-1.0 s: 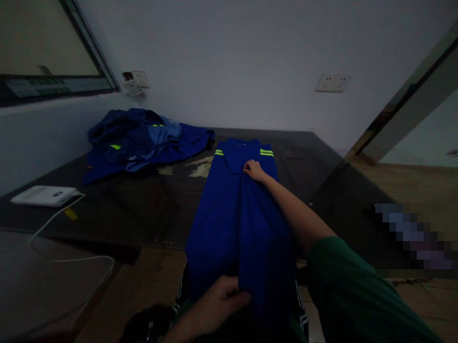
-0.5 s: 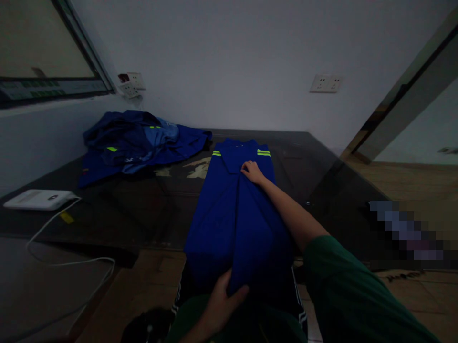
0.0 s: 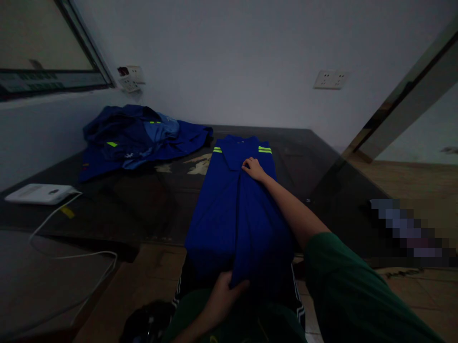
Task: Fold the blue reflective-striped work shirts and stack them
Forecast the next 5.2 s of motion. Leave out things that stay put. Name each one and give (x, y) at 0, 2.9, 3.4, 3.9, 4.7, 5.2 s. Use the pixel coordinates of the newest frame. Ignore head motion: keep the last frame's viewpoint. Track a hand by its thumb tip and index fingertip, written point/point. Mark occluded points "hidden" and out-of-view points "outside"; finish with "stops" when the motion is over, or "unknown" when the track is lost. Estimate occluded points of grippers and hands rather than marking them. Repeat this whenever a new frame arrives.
royal blue work shirt with striped shoulders: (239, 215) (238, 213) (239, 214) (240, 213) (240, 205) (241, 206)
right hand: (242, 167)/(242, 167) (233, 171)/(235, 167) (234, 171)/(235, 167) (230, 206)/(229, 193) (240, 258)/(232, 226) (312, 248)/(310, 254)

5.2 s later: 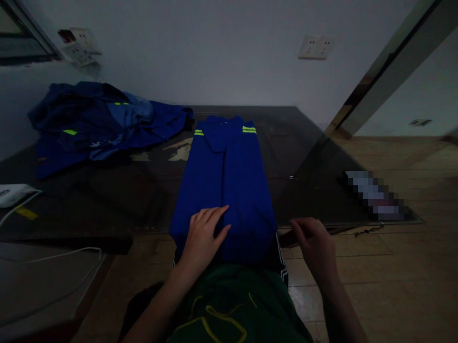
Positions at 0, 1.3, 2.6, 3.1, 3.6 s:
royal blue work shirt with striped shoulders: (224, 189) (224, 189) (225, 190) (226, 196) (225, 211)
left hand: (226, 224)/(228, 208) (229, 230)/(233, 221) (264, 238)/(269, 212) (182, 247)/(181, 239) (175, 274)/(166, 246)
right hand: (291, 220)/(290, 225) (267, 199)/(264, 191) (268, 250)/(264, 236) (265, 253)/(267, 244) (281, 270)/(276, 257)

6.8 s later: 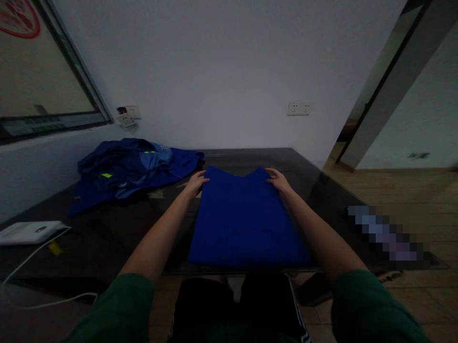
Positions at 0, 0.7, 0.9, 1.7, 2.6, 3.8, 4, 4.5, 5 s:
right hand: (267, 181)/(265, 169) (265, 178)/(265, 175) (267, 180)/(264, 173) (254, 188)/(254, 181) (263, 179)/(262, 175) (209, 189)/(210, 181) (203, 192)/(205, 185) (206, 186)/(208, 180) (250, 237)/(244, 223)

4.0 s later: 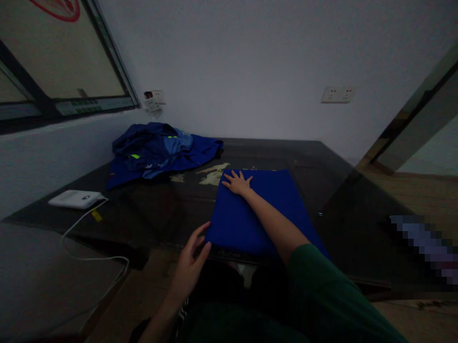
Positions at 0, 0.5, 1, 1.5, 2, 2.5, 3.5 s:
left hand: (212, 238)/(210, 222) (203, 233)/(203, 219) (248, 229)/(250, 216) (234, 228)/(232, 211) (271, 243)/(272, 223) (229, 227)/(230, 211) (242, 242)/(250, 219)
right hand: (221, 180)/(224, 173) (225, 174)/(228, 168) (269, 232)/(263, 216) (314, 231)/(310, 216) (268, 247)/(268, 224) (280, 241)/(282, 225) (305, 209)/(304, 196)

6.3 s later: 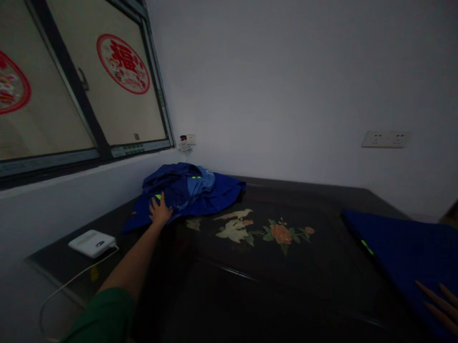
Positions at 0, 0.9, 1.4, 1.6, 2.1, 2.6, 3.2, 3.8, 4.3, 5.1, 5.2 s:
dark blue work shirt with reflective stripes and white logo: (169, 187) (202, 242) outside outside hidden hidden hidden hidden outside hidden hidden
left hand: (172, 208)/(162, 195) (237, 225)/(242, 221) outside (266, 326)/(268, 283) (182, 233)/(188, 226) (187, 251)/(186, 232) (180, 221)/(180, 231) outside/(290, 335) (220, 243)/(222, 243) outside (264, 333)/(261, 298)

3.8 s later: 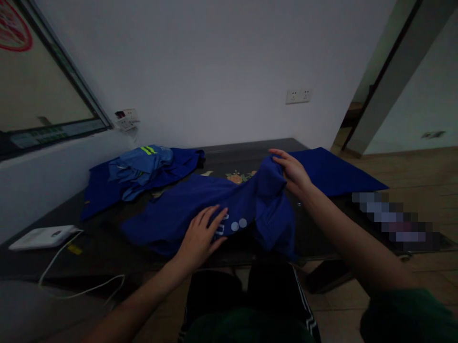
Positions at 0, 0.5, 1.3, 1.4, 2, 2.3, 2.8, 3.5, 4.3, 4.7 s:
dark blue work shirt with reflective stripes and white logo: (218, 210) (209, 208) (197, 200) (200, 194) (215, 163) (237, 226) (236, 232) (233, 196) (233, 225) (234, 229)
left hand: (224, 238)/(229, 213) (181, 187)/(184, 190) (204, 226)/(207, 215) (206, 205)/(197, 184) (198, 132)/(195, 125) (200, 305)/(223, 277) (200, 220)/(207, 199) (162, 153)/(178, 165) (223, 176)/(224, 165) (252, 176)/(251, 168)
right hand: (272, 158)/(267, 149) (285, 195)/(281, 198) (248, 203)/(246, 204) (248, 182)/(246, 181) (262, 65)/(249, 62) (207, 193)/(195, 198) (271, 203)/(269, 196) (316, 125)/(324, 124) (266, 148)/(266, 151) (276, 170)/(279, 161)

